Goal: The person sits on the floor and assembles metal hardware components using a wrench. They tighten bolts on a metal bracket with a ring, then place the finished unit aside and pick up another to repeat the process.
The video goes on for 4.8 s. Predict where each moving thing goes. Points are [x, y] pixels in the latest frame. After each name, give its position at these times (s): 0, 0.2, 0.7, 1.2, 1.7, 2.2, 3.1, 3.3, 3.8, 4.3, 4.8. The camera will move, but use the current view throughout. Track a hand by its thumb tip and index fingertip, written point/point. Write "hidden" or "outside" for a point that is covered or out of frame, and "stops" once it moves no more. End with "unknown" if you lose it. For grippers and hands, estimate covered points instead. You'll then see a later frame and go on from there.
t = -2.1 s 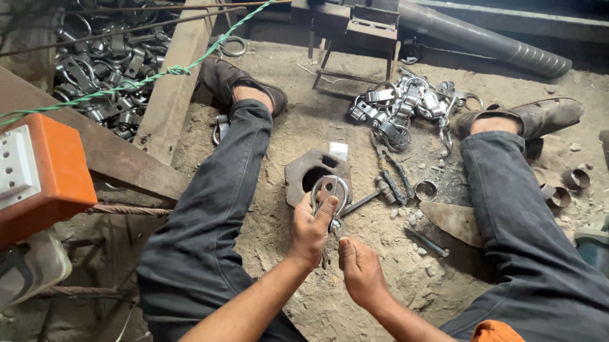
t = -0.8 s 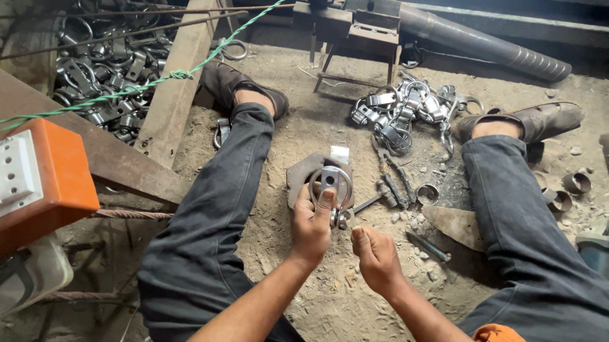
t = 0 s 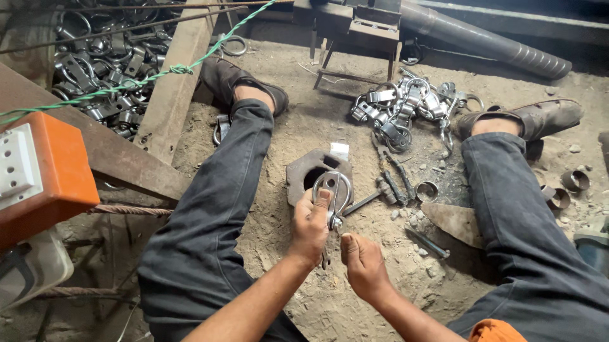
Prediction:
chrome bracket with ring: [332, 196] [333, 194] [346, 196] [360, 220] [359, 228] [371, 234] [430, 238] [423, 241] [398, 240] [363, 213] [357, 209]
open-ended steel wrench: [340, 233] [340, 234] [349, 247] [397, 203] [397, 202] [409, 207] [486, 203] [478, 210] [454, 206] [451, 219] [386, 230]
left hand: [324, 190]/[335, 197] [330, 191]/[333, 198] [342, 197]/[338, 193] [352, 209]/[358, 212] [347, 212]/[364, 224] [360, 229]/[371, 234] [388, 301]/[384, 233] [396, 296]/[396, 240] [389, 265]/[391, 276] [361, 233]/[367, 241] [352, 222]/[359, 231]
right hand: [347, 236]/[350, 260] [348, 236]/[345, 262] [355, 241]/[347, 269] [379, 208]/[372, 212] [380, 220]/[373, 221] [397, 215]/[385, 223] [461, 207]/[442, 216] [460, 207]/[442, 216] [436, 213]/[419, 216] [450, 202]/[438, 199] [398, 242]/[396, 240]

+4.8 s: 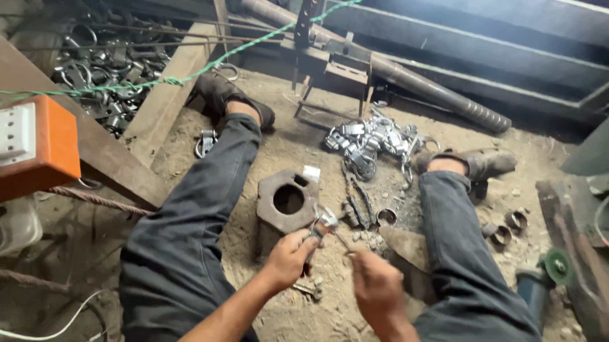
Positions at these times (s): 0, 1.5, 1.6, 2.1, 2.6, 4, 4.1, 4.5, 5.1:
chrome bracket with ring: [322, 224] [344, 246] [350, 249] [343, 269] [338, 254] [335, 245] [339, 250] [335, 251] [321, 249]
open-ended steel wrench: [344, 243] [395, 229] [388, 223] [375, 221] [390, 227] [372, 215] [372, 216] [393, 211] [364, 228]
left hand: [316, 236]/[322, 245] [322, 250]/[333, 256] [327, 255]/[336, 261] [332, 288]/[321, 285] [339, 269]/[337, 257] [334, 275]/[337, 271] [337, 286]/[345, 281] [336, 270]/[341, 270] [322, 252]/[337, 249]
right hand: [354, 255]/[353, 254] [388, 240]/[376, 242] [385, 241]/[374, 243] [368, 244]/[358, 250] [384, 233]/[370, 233] [362, 235]/[352, 237] [364, 237]/[352, 236] [379, 235]/[366, 241] [354, 251]/[344, 257]

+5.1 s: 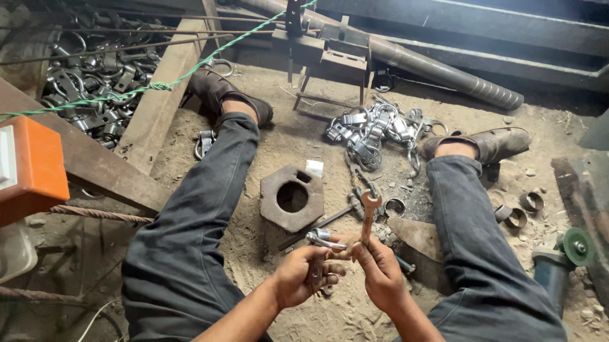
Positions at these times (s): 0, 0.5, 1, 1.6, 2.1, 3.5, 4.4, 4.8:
chrome bracket with ring: [324, 245] [316, 248] [311, 238] [302, 230] [319, 237] [310, 242] [311, 258] [314, 249]
open-ended steel wrench: [367, 222] [353, 233] [348, 238] [352, 232] [355, 228] [321, 250] [328, 252] [351, 229]
left hand: [325, 248]/[341, 244] [290, 230]/[336, 229] [278, 217]/[324, 214] [255, 208]/[314, 200] [301, 214]/[320, 226] [286, 214]/[305, 228] [296, 224]/[309, 240] [300, 213]/[316, 227]
right hand: [357, 247]/[348, 253] [353, 262]/[339, 267] [350, 262]/[345, 268] [351, 266]/[349, 266] [358, 252]/[347, 242] [324, 264]/[321, 241] [337, 270]/[331, 249] [353, 249]/[346, 241]

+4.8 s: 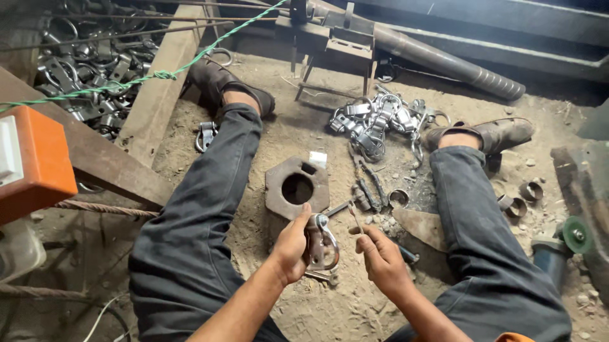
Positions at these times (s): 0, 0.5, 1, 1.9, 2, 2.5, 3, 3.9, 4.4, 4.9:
chrome bracket with ring: [321, 242] [330, 239] [340, 241] [335, 233] [337, 230] [343, 237] [322, 258] [308, 229] [321, 222] [302, 195]
open-ended steel wrench: [358, 221] [349, 236] [367, 225] [359, 226] [361, 226] [368, 221] [349, 235] [394, 229] [417, 226] [443, 234]
left hand: [306, 206]/[322, 220] [307, 207]/[329, 217] [337, 253]/[345, 207] [325, 218]/[341, 221] [329, 221]/[340, 214] [330, 241]/[343, 210] [335, 243]/[336, 230] [337, 205]/[357, 221] [378, 233]/[383, 234] [388, 219]/[376, 211]
right hand: [361, 242]/[353, 233] [365, 244]/[359, 234] [361, 239]/[355, 242] [361, 245]/[351, 243] [362, 243]/[352, 243] [367, 239]/[360, 245] [348, 250]/[346, 260] [391, 247]/[378, 249] [411, 244]/[397, 246] [437, 244]/[422, 236]

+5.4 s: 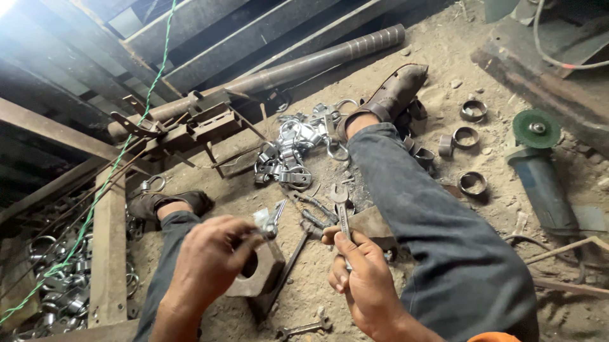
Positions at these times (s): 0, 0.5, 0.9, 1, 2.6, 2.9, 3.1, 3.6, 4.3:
chrome bracket with ring: [270, 223] [280, 215] [319, 146] stops
open-ended steel wrench: [344, 221] [345, 218] [342, 220] [342, 222] hidden hidden hidden [324, 235] [295, 269]
chrome bracket with ring: hidden hidden hidden hidden [166, 240] [162, 244] [160, 247] [150, 259] [264, 301]
left hand: [261, 243]/[259, 233] [277, 214]/[279, 204] [263, 210]/[262, 200] [248, 233]/[247, 224] [165, 246]/[167, 231] [165, 247]/[167, 227] [165, 239]/[167, 226] [161, 267]/[155, 246] [222, 299]/[241, 280]

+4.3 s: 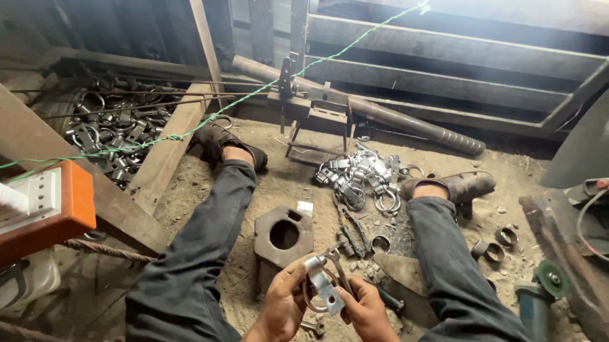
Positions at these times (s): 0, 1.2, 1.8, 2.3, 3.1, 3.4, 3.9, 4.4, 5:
open-ended steel wrench: [342, 276] [323, 285] [325, 272] [327, 269] [326, 275] [338, 276] [341, 272] [322, 272] [330, 276]
chrome bracket with ring: [322, 285] [301, 268] [310, 278] [311, 273] [310, 281] [314, 293] [306, 287] [306, 270] [313, 284]
left hand: [301, 262]/[319, 257] [285, 246]/[300, 260] [294, 249]/[314, 263] [298, 254]/[316, 259] [295, 257]/[317, 271] [300, 266]/[323, 277] [301, 262]/[317, 277] [300, 255]/[312, 256] [301, 258]/[319, 268]
right hand: [337, 291]/[333, 287] [327, 293]/[330, 283] [335, 280]/[336, 274] [334, 275]/[335, 276] [331, 279]/[344, 292] [338, 283]/[353, 286] [341, 281]/[357, 283] [330, 276]/[337, 299] [335, 279]/[349, 291]

